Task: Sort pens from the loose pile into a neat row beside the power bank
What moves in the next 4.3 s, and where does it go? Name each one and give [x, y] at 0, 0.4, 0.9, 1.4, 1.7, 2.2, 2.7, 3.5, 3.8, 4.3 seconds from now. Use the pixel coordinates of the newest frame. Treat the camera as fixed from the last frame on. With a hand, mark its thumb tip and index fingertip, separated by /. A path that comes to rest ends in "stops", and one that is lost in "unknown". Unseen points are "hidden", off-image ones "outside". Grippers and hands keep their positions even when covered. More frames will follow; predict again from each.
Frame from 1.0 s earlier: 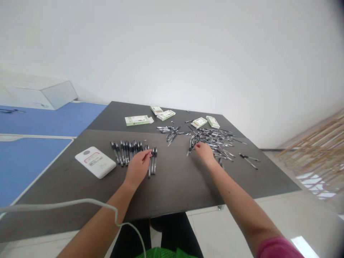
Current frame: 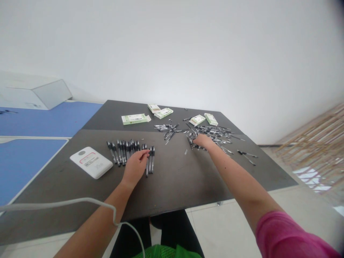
black gel pen: hidden hidden [194, 145] [168, 158] [164, 154] [174, 149] [180, 148] [171, 154] [170, 151] [169, 144]
thin pen refill: hidden hidden hidden [162, 149] [154, 152] [149, 148] [157, 172] [158, 168] hidden hidden
left hand: [147, 155]/[150, 151] [146, 155]/[149, 151] [147, 155]/[150, 151] [163, 151]/[167, 152] [149, 147]/[152, 148] [140, 144]/[141, 145] [162, 164]/[166, 170] [161, 157]/[166, 164] [166, 158]/[165, 148] [169, 140]/[168, 142]
right hand: [193, 142]/[195, 142] [186, 143]/[188, 140] [186, 141]/[187, 143] [166, 162]/[169, 164] [164, 156]/[164, 158] [174, 148]/[174, 149] [179, 145]/[178, 148] [170, 151]/[169, 154] [171, 150]/[170, 151] [174, 147]/[170, 147]

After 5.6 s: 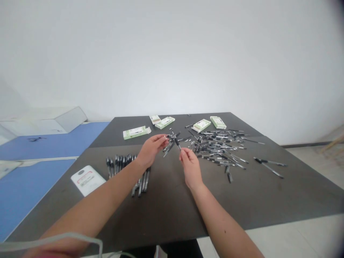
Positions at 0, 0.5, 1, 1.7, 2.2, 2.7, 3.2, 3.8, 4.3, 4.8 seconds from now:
black gel pen: [180, 148] [166, 156] [165, 158] [167, 162] [190, 146] [183, 147] [167, 158] [167, 160] [156, 173] [139, 182]
left hand: [167, 139]/[168, 137] [155, 142]/[157, 142] [160, 146]/[163, 146] [164, 148]/[167, 150] [161, 142]/[161, 143] [164, 141]/[163, 145] [156, 143]/[157, 144] [164, 151]/[164, 150] [141, 171]/[144, 165] [137, 171]/[141, 164]
right hand: [182, 152]/[179, 151] [172, 159]/[170, 158] [168, 161]/[167, 158] [168, 161]/[164, 164] [191, 147]/[187, 147] [183, 150]/[179, 151] [168, 161]/[164, 163] [168, 161]/[165, 166] [157, 177]/[157, 172] [155, 174]/[154, 169]

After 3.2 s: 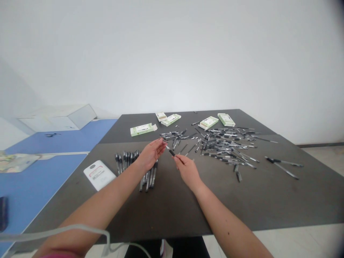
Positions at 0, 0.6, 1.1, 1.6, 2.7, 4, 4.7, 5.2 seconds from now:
black gel pen: [174, 155] [175, 157] [165, 169] [151, 176] stops
black gel pen: hidden hidden hidden hidden [159, 164] [147, 171] [154, 176] [155, 177]
thin pen refill: hidden hidden [190, 152] [190, 152] [190, 152] hidden [155, 147] [157, 146]
left hand: [163, 140]/[163, 141] [171, 147]/[171, 147] [148, 167]/[151, 161] [144, 167]/[148, 160] [151, 170]/[157, 168] [148, 169]/[150, 171] [155, 179]/[155, 179] [156, 180]/[156, 180]
right hand: [175, 158]/[171, 160] [175, 158]/[171, 163] [164, 173]/[164, 168] [161, 171]/[161, 165] [163, 177]/[163, 181] unknown

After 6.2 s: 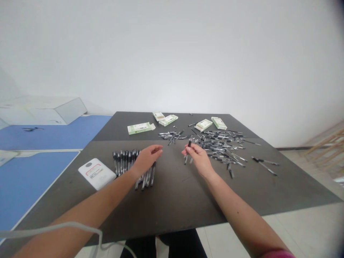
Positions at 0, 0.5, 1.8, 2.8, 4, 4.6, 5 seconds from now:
black gel pen: [188, 152] [202, 148] [184, 162] [179, 168] [181, 176] [183, 165] [195, 153]
left hand: [162, 152]/[163, 148] [175, 137]/[174, 139] [168, 159]/[167, 157] [172, 166]/[172, 164] [172, 164]/[174, 164] [176, 157]/[178, 157] [172, 141]/[171, 143]
right hand: [186, 149]/[184, 148] [201, 146]/[198, 145] [181, 164]/[177, 163] [175, 171]/[174, 171] [175, 168]/[171, 175] [178, 165]/[175, 167] [191, 151]/[188, 156]

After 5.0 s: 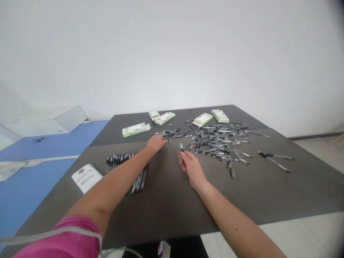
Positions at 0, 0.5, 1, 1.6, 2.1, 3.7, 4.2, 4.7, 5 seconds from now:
black gel pen: [183, 153] [178, 155] [174, 161] [173, 160] [150, 177] [146, 173] stops
thin pen refill: [188, 146] [188, 146] [188, 146] [188, 146] [188, 146] [188, 146] [174, 143] [183, 150] [185, 151]
left hand: [166, 141]/[166, 142] [164, 143]/[166, 145] [166, 152]/[165, 153] [168, 154]/[171, 155] [127, 165]/[132, 161] [136, 172]/[142, 164] [135, 172]/[141, 164] [144, 153]/[150, 146] [160, 132]/[161, 133]
right hand: [181, 152]/[179, 157] [176, 156]/[172, 159] [172, 161]/[168, 165] [172, 160]/[167, 162] [152, 177]/[154, 170] [184, 151]/[185, 150] [171, 144]/[175, 144] [178, 143]/[181, 146] [185, 146]/[184, 151]

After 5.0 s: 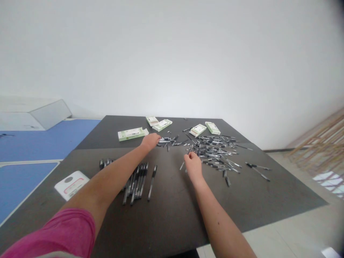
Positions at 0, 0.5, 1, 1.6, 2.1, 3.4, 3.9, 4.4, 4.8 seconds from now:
black gel pen: hidden [164, 143] [165, 148] [170, 180] [169, 180] [207, 149] [177, 164] [162, 177] [160, 176]
thin pen refill: [185, 159] [190, 159] [193, 153] [186, 157] [188, 156] hidden hidden hidden hidden
left hand: [160, 139]/[160, 140] [165, 142]/[163, 143] [165, 151]/[164, 151] [168, 188]/[168, 189] [167, 188]/[167, 189] [187, 149]/[187, 152] [162, 153]/[163, 150] [147, 165]/[150, 164] [154, 169]/[156, 168]
right hand: [187, 155]/[186, 160] [192, 154]/[193, 158] [200, 148]/[199, 152] [192, 153]/[189, 156] [190, 153]/[189, 156] [207, 147]/[202, 147] [172, 163]/[169, 165] [158, 178]/[157, 183] [156, 179]/[155, 187]

